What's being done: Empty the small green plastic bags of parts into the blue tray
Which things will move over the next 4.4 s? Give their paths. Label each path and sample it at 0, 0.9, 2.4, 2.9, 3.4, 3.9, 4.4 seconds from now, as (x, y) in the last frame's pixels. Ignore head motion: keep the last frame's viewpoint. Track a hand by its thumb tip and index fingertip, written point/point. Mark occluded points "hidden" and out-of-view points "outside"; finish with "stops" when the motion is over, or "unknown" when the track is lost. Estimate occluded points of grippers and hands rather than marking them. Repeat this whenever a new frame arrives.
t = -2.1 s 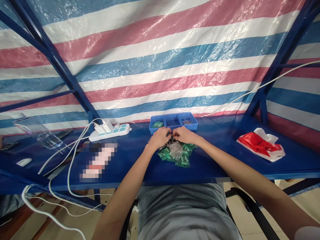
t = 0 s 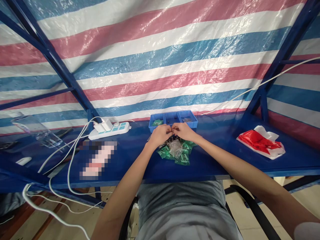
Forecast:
left hand: (171, 133)/(169, 134) (171, 133)/(170, 134) (171, 129)/(174, 129) (171, 130)/(173, 128) (171, 127)/(174, 127) (169, 128)/(173, 127) (169, 130)/(172, 130)

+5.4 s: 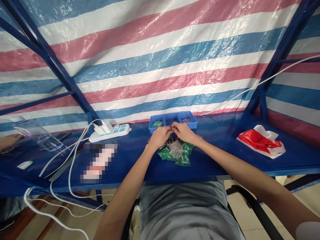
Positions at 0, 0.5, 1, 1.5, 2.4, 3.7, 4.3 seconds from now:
right hand: (174, 129)/(171, 130) (174, 129)/(172, 131) (179, 123)/(179, 123) (178, 123)/(179, 124) (174, 140)/(175, 140) (174, 137)/(174, 140) (173, 136)/(174, 138)

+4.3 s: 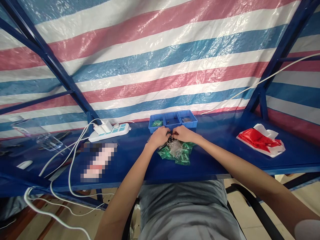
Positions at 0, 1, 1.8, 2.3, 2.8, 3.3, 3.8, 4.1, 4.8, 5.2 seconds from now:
small green plastic bag: hidden (174, 131) (173, 125) (173, 122) (173, 122) (173, 124) (173, 123) (171, 124) stops
left hand: (169, 134)/(170, 134) (168, 133)/(174, 126) (171, 128)/(174, 125) (171, 128)/(169, 129) (171, 127)/(170, 130) (174, 128)/(172, 120) (171, 124)/(168, 130) (169, 123)/(169, 123) (168, 124)/(170, 125) (175, 131)/(174, 123)
right hand: (173, 136)/(173, 138) (175, 126)/(176, 128) (176, 118)/(177, 121) (172, 123)/(175, 127) (173, 121)/(174, 123) (172, 122)/(175, 123) (174, 116)/(172, 124) (171, 122)/(174, 127) (171, 126)/(174, 128) (173, 123)/(173, 120)

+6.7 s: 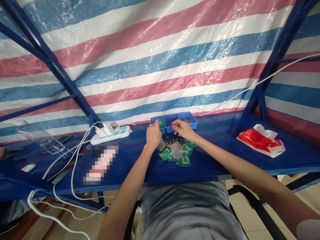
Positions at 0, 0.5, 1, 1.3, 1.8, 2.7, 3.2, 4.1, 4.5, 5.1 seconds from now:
left hand: (159, 127)/(159, 121) (156, 127)/(158, 122) (169, 134)/(172, 135) (168, 137)/(172, 138) (168, 137)/(170, 137) (172, 137)/(172, 138) (171, 136)/(171, 137) (169, 135)/(172, 135) stops
right hand: (173, 127)/(172, 126) (172, 129)/(171, 131) (173, 138)/(173, 141) (173, 139)/(175, 142) (174, 139)/(175, 141) (177, 134)/(174, 136) (176, 134)/(173, 135) stops

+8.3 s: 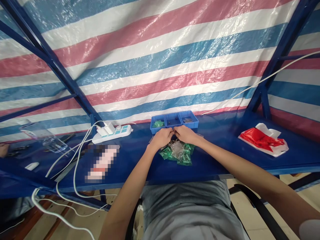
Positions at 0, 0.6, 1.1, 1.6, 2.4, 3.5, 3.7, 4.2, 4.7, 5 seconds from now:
right hand: (176, 133)/(176, 135) (175, 133)/(176, 135) (174, 132)/(175, 134) (174, 133)/(175, 134) (176, 130)/(175, 133) (184, 134)/(179, 137) (183, 135)/(179, 137) (180, 132)/(177, 134) (176, 132)/(172, 129) (176, 131)/(173, 130)

